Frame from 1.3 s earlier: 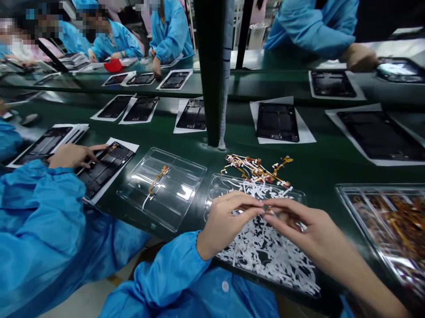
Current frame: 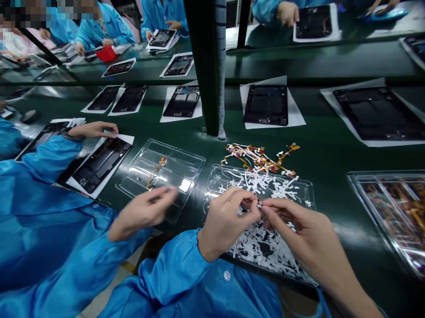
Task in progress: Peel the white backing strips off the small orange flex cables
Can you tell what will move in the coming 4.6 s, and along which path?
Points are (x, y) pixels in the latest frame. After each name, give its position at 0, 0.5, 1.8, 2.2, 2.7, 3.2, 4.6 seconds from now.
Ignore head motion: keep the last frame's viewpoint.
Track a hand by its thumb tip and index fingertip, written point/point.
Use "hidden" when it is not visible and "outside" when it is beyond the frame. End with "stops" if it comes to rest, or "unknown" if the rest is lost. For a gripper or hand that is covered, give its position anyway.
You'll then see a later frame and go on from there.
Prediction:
orange flex cable: (260, 206) (267, 203) (265, 206) (263, 210) (260, 209) (265, 205) (285, 220)
left hand: (254, 201)/(257, 201) (254, 202)/(267, 200) (262, 207)/(263, 202) (259, 208)/(260, 203) (253, 202)/(252, 205) (258, 203)/(261, 204) (275, 219)/(265, 216)
right hand: (266, 211)/(261, 212) (271, 211)/(267, 208) (267, 206)/(257, 204) (264, 207)/(255, 206) (265, 209)/(257, 208) (269, 211)/(267, 210) unknown

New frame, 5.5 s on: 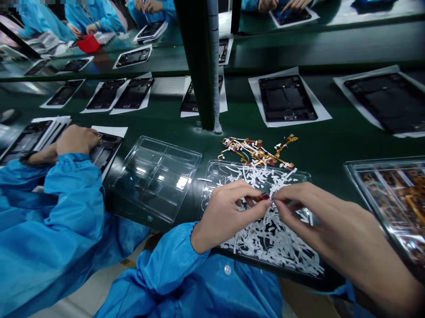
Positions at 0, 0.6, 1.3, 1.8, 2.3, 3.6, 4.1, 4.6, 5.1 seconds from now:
orange flex cable: (271, 200) (262, 188) (259, 187) (209, 182) (155, 175) stops
orange flex cable: (284, 145) (284, 145) (284, 145) (284, 145) (275, 151) (276, 206) (279, 203) (276, 206) (270, 200)
left hand: (271, 203)/(268, 202) (260, 189)/(258, 194) (260, 193)/(266, 198) (193, 175)/(195, 187) (125, 170)/(121, 160) (272, 212)/(271, 203) (271, 208)/(273, 203) (257, 201)/(262, 201) (261, 194)/(266, 195)
right hand: (280, 205)/(276, 202) (268, 202)/(272, 209) (261, 195)/(264, 189) (300, 205)/(306, 213) (281, 151)/(278, 150) (283, 215)/(277, 214) (279, 209)/(275, 209) (282, 209)/(277, 208) (272, 209)/(267, 205)

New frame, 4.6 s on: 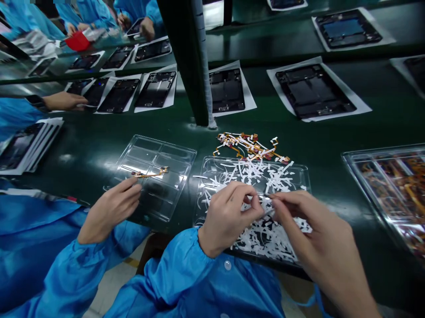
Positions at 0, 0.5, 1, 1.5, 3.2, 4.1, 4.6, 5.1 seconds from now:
orange flex cable: (267, 202) (262, 196) (266, 194) (267, 195) (305, 217) (272, 197) (272, 198) (269, 195)
left hand: (252, 196)/(257, 196) (255, 190)/(261, 191) (260, 201)/(264, 193) (243, 192)/(247, 193) (265, 205)/(264, 188) (266, 201)/(265, 201) (268, 202)/(268, 202) (259, 199)/(266, 197)
right hand: (277, 204)/(272, 203) (266, 204)/(263, 200) (271, 208)/(262, 196) (277, 209)/(272, 203) (298, 217)/(288, 174) (286, 208)/(276, 169) (278, 201)/(276, 203) (276, 197)/(276, 200)

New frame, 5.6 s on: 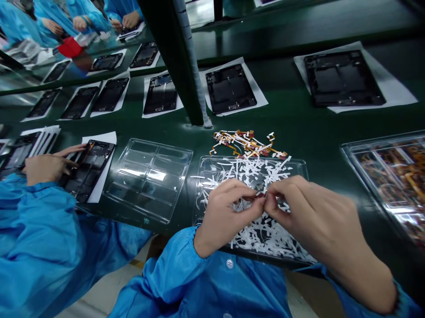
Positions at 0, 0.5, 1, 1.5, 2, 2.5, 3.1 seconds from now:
orange flex cable: (261, 196) (250, 183) (255, 187) (253, 186) (249, 194) (241, 187) (245, 183)
left hand: (263, 199)/(259, 203) (254, 188)/(258, 192) (257, 194)/(265, 197) (253, 195)/(263, 198) (246, 200)/(254, 205) (238, 195)/(247, 206) (244, 191)/(251, 191)
right hand: (272, 194)/(273, 198) (273, 199)/(275, 206) (263, 201)/(259, 191) (255, 194)/(254, 189) (260, 204)/(259, 198) (256, 199)/(246, 191) (254, 193)/(248, 183)

